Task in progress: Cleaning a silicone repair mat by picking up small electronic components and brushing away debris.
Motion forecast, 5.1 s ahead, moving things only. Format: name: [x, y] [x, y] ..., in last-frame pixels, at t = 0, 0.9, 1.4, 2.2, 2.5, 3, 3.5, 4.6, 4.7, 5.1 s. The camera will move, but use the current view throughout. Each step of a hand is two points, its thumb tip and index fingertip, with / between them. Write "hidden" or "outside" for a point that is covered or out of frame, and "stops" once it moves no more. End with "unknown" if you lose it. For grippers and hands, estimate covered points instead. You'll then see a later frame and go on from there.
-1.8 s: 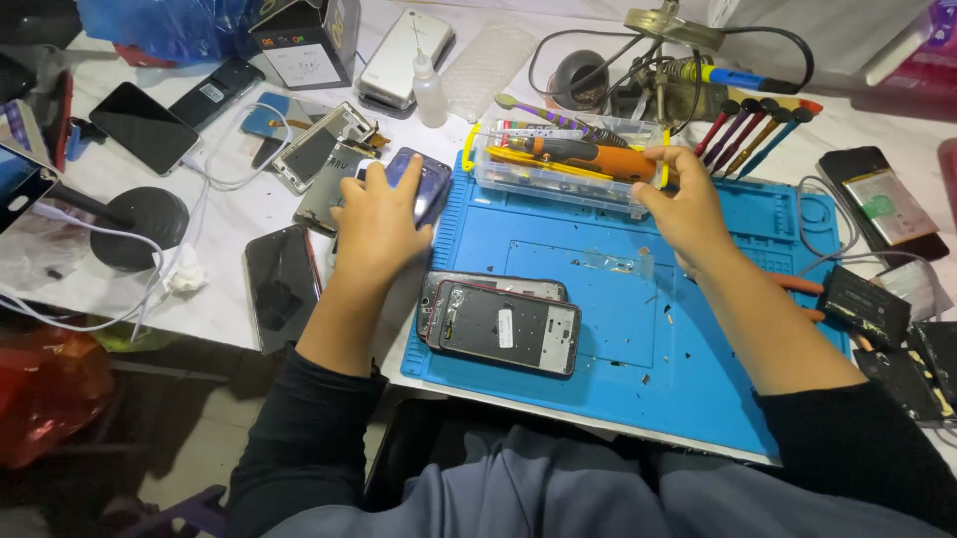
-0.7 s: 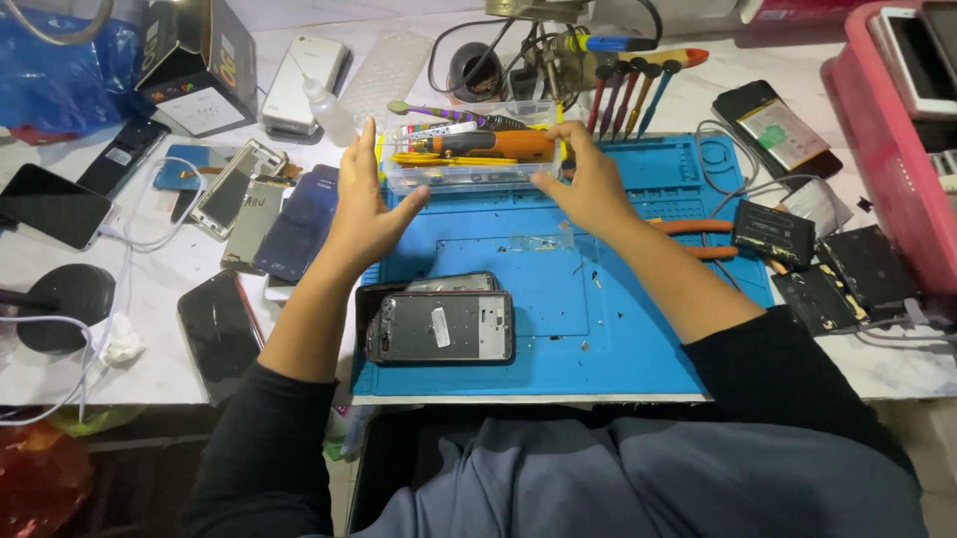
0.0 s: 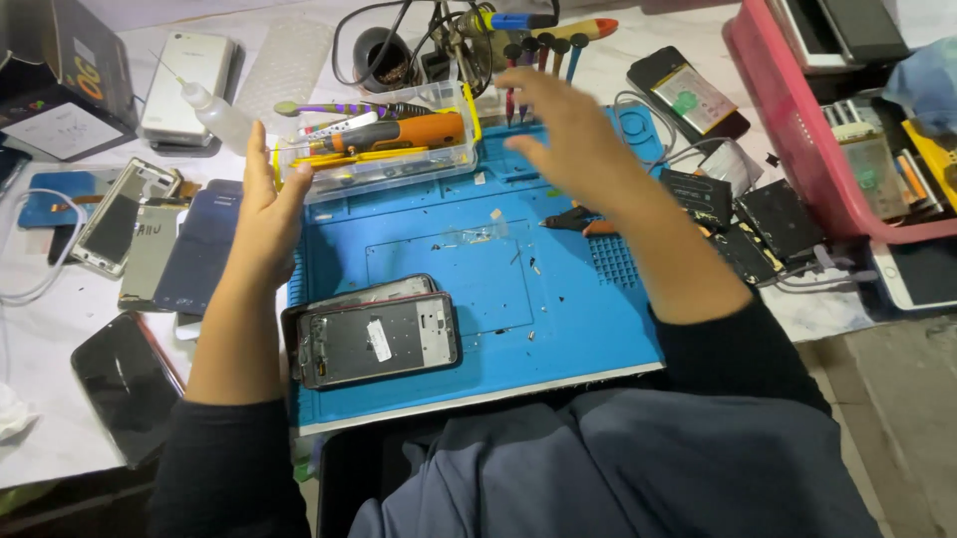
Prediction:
stack of opened phone frames with white label: [374, 336] [392, 335] [390, 337] [389, 330] [307, 282] [187, 238] [176, 246] stops
orange-handled cutting pliers: [591, 223] [651, 162] [561, 148] [569, 152] stops
left hand: [303, 167]/[257, 127] [380, 385]/[358, 299] [372, 385]/[353, 303] [372, 387]/[360, 294] [309, 358]/[255, 261] [224, 258]/[122, 214] [340, 274]/[309, 221] [326, 315]/[348, 299] [324, 319]/[344, 302] [323, 323]/[349, 311]
right hand: [507, 146]/[497, 80] [656, 179]/[658, 112] [567, 165]/[552, 128] [432, 356]/[378, 292] [472, 246]/[451, 209] [520, 205]/[497, 180] [518, 193]/[497, 182] [485, 174]/[493, 184] [480, 202]/[487, 197] [484, 249]/[486, 245]

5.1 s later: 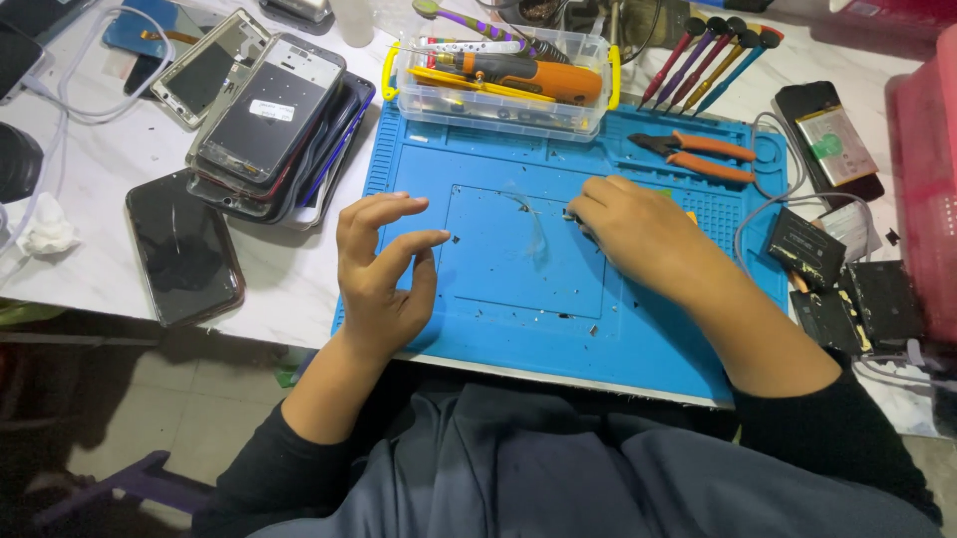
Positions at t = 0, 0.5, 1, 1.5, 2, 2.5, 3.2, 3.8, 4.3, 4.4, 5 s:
clear plastic film strip: [534, 229] [534, 229] [534, 237] [527, 236] hidden hidden [420, 297] stops
left hand: [416, 243]/[450, 239] [453, 243]/[479, 243] [519, 191]/[542, 193] [525, 192]/[534, 204] [555, 253]/[556, 259] [548, 269]/[554, 272] [585, 220]/[581, 219] [558, 176]/[587, 162] [514, 119]/[538, 117] [529, 175]/[547, 157] [570, 244]/[562, 220]
right hand: [583, 223]/[587, 220] [624, 232]/[619, 226] [649, 242]/[642, 239] [622, 255]/[638, 260] [593, 268]/[600, 281] [582, 276]/[585, 286] [598, 212]/[592, 222] [630, 130]/[630, 141] [605, 117]/[610, 86] [605, 123]/[611, 84] [629, 239]/[629, 229]

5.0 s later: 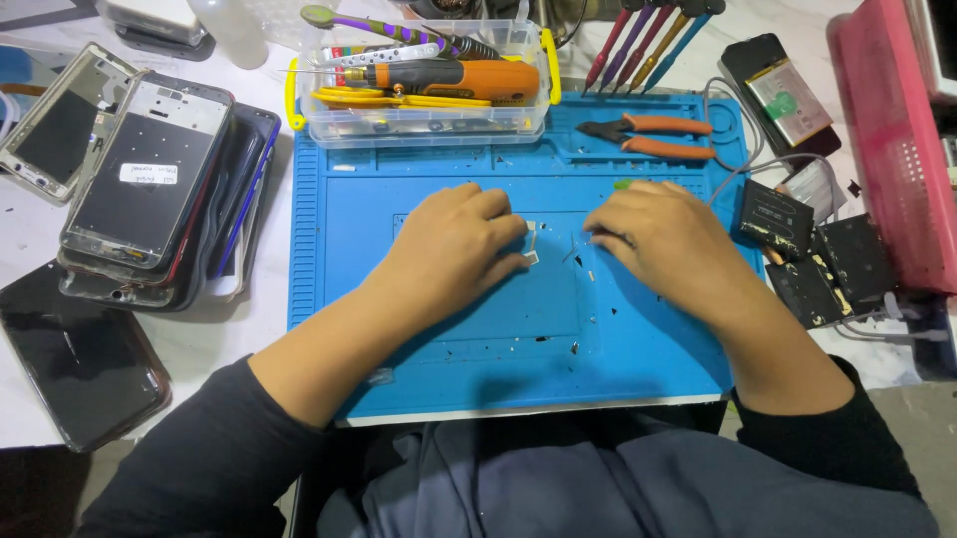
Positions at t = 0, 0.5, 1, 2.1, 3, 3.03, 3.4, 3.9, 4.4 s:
small flex cable with square end: [531, 253] [536, 225] [533, 246] stops
left hand: [530, 264]/[517, 238] [519, 240]/[516, 240] [525, 225]/[530, 220] [505, 228]/[541, 208] [513, 236]/[542, 211] [512, 236]/[540, 211] [513, 222]/[518, 230] [566, 276]/[533, 264] [547, 256]/[532, 256]
right hand: [592, 244]/[589, 234] [663, 217]/[654, 216] [657, 226]/[659, 216] [673, 196]/[665, 178] [673, 193]/[647, 176] [671, 195]/[647, 183] [656, 208]/[647, 204] [672, 185]/[662, 183] [663, 182]/[667, 191]

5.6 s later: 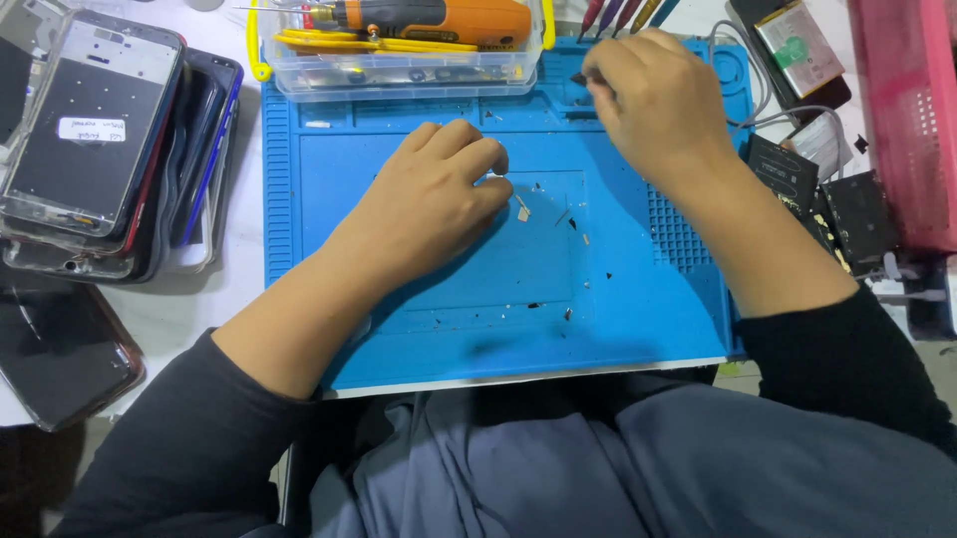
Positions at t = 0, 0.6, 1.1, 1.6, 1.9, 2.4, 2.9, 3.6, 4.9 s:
left hand: [494, 192]/[486, 194] [470, 169]/[464, 193] [472, 168]/[463, 185] [451, 146]/[445, 161] [431, 129]/[430, 138] [426, 140]/[423, 152] [419, 131]/[410, 140] [438, 125]/[422, 128] [292, 34]/[283, 39]
right hand: [601, 78]/[595, 80] [582, 126]/[580, 135] [536, 275]/[525, 283] [541, 292]/[528, 298] [556, 284]/[526, 285] [426, 312]/[438, 328] [414, 310]/[425, 323] [579, 57]/[576, 50] unknown

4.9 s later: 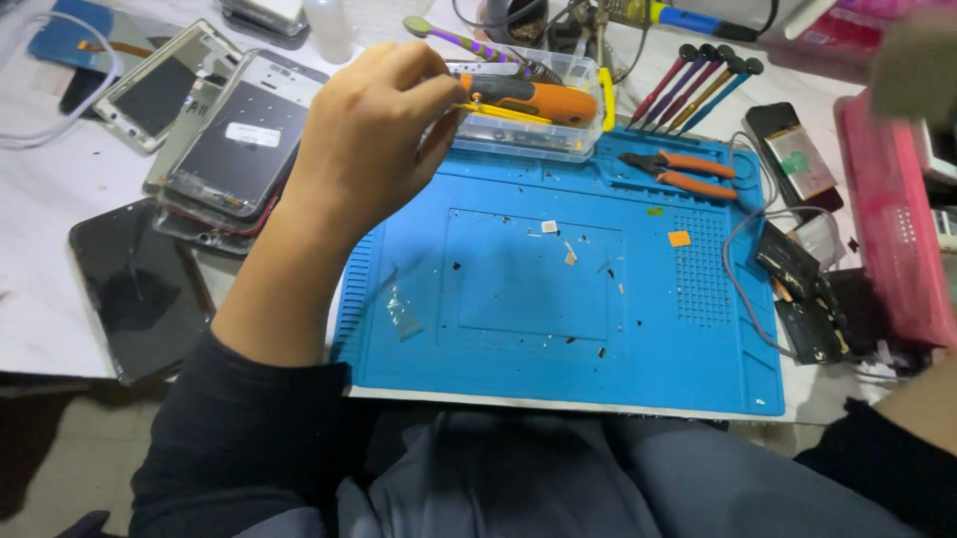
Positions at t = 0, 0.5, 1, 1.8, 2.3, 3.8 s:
paintbrush with red-tipped wooden handle: hidden [495, 197] [502, 174] [510, 223] [457, 183] [503, 182]
left hand: [450, 101]/[448, 104] [366, 129]/[370, 116] [377, 107]/[376, 113] [396, 114]/[413, 101] [394, 108]/[414, 92] [405, 107]/[410, 99]

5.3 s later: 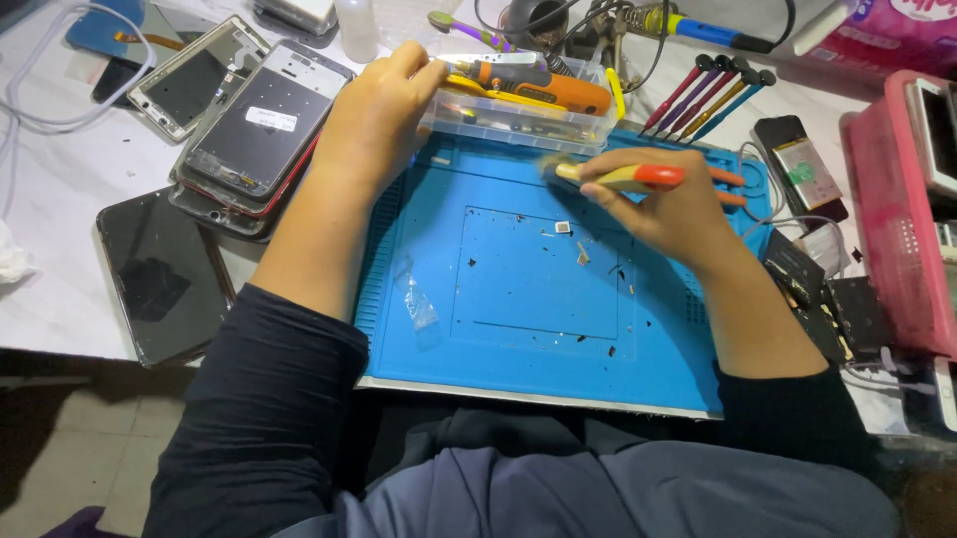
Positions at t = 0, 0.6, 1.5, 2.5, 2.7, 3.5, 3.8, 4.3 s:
clear plastic toolbox with yellow latches: [516, 102] [514, 97] [510, 101] [494, 91] [504, 88] stops
paintbrush with red-tipped wooden handle: [610, 175] [593, 162] [638, 167] [498, 92] [470, 136] [516, 169] [489, 166] [623, 202]
left hand: [402, 125]/[429, 83] [402, 123]/[425, 86] [428, 134]/[413, 75] [405, 71]/[411, 45] [405, 77]/[409, 59] [397, 70]/[399, 73] [412, 144]/[417, 144] [420, 143]/[428, 147]
right hand: [586, 192]/[580, 175] [571, 179]/[564, 167] [614, 181]/[612, 173] [474, 115]/[473, 99] [463, 159]/[456, 149] [520, 175]/[490, 163] [500, 172]/[483, 162] [611, 215]/[607, 209]

